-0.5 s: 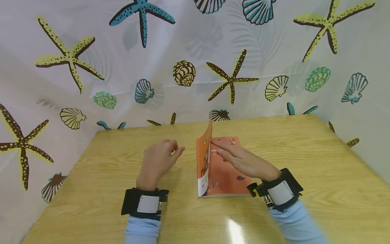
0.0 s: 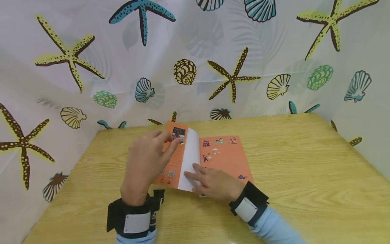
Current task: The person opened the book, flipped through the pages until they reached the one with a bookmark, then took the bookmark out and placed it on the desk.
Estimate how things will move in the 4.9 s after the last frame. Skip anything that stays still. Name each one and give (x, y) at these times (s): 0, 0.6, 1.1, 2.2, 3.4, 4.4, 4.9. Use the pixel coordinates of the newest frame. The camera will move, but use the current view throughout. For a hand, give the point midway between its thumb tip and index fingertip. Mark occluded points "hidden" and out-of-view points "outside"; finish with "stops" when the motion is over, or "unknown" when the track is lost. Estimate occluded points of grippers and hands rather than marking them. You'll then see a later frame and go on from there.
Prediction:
left hand: (177, 142) (186, 158) (186, 165) stops

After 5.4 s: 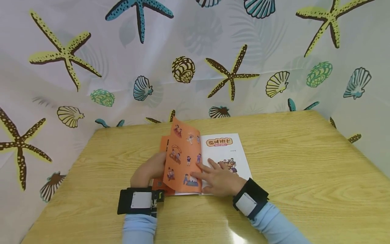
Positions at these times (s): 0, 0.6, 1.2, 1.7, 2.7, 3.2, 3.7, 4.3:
left hand: (180, 158) (189, 154) (191, 168) (189, 168) unknown
right hand: (198, 179) (198, 179) (199, 178) (212, 170) (239, 160) (240, 163) (242, 154) (242, 154)

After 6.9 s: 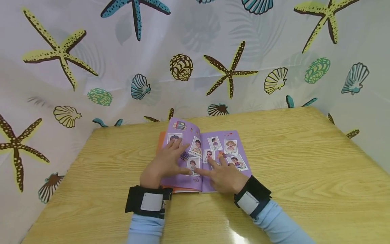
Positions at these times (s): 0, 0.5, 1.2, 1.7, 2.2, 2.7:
left hand: (191, 155) (194, 167) (190, 168) (186, 168) unknown
right hand: (203, 172) (204, 173) (216, 167) (233, 159) (239, 156) (241, 156)

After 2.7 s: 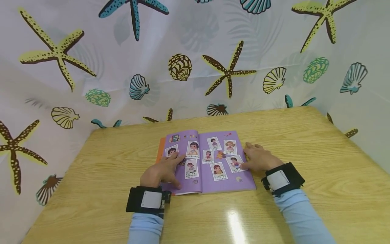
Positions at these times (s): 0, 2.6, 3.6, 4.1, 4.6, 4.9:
left hand: (185, 168) (178, 155) (189, 164) (189, 166) (187, 168) (185, 168)
right hand: (240, 156) (203, 168) (203, 169) (203, 169) (213, 166) (225, 160)

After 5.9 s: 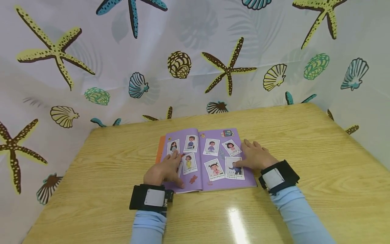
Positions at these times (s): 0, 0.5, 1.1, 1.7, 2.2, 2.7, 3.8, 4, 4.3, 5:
right hand: (236, 152) (237, 153) (239, 144) (233, 142) (214, 141) (202, 162) stops

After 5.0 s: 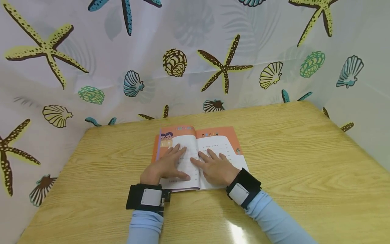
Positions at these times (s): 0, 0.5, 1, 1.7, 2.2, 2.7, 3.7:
right hand: (198, 163) (198, 163) (213, 159) (236, 149) (236, 149) (236, 143) (205, 153)

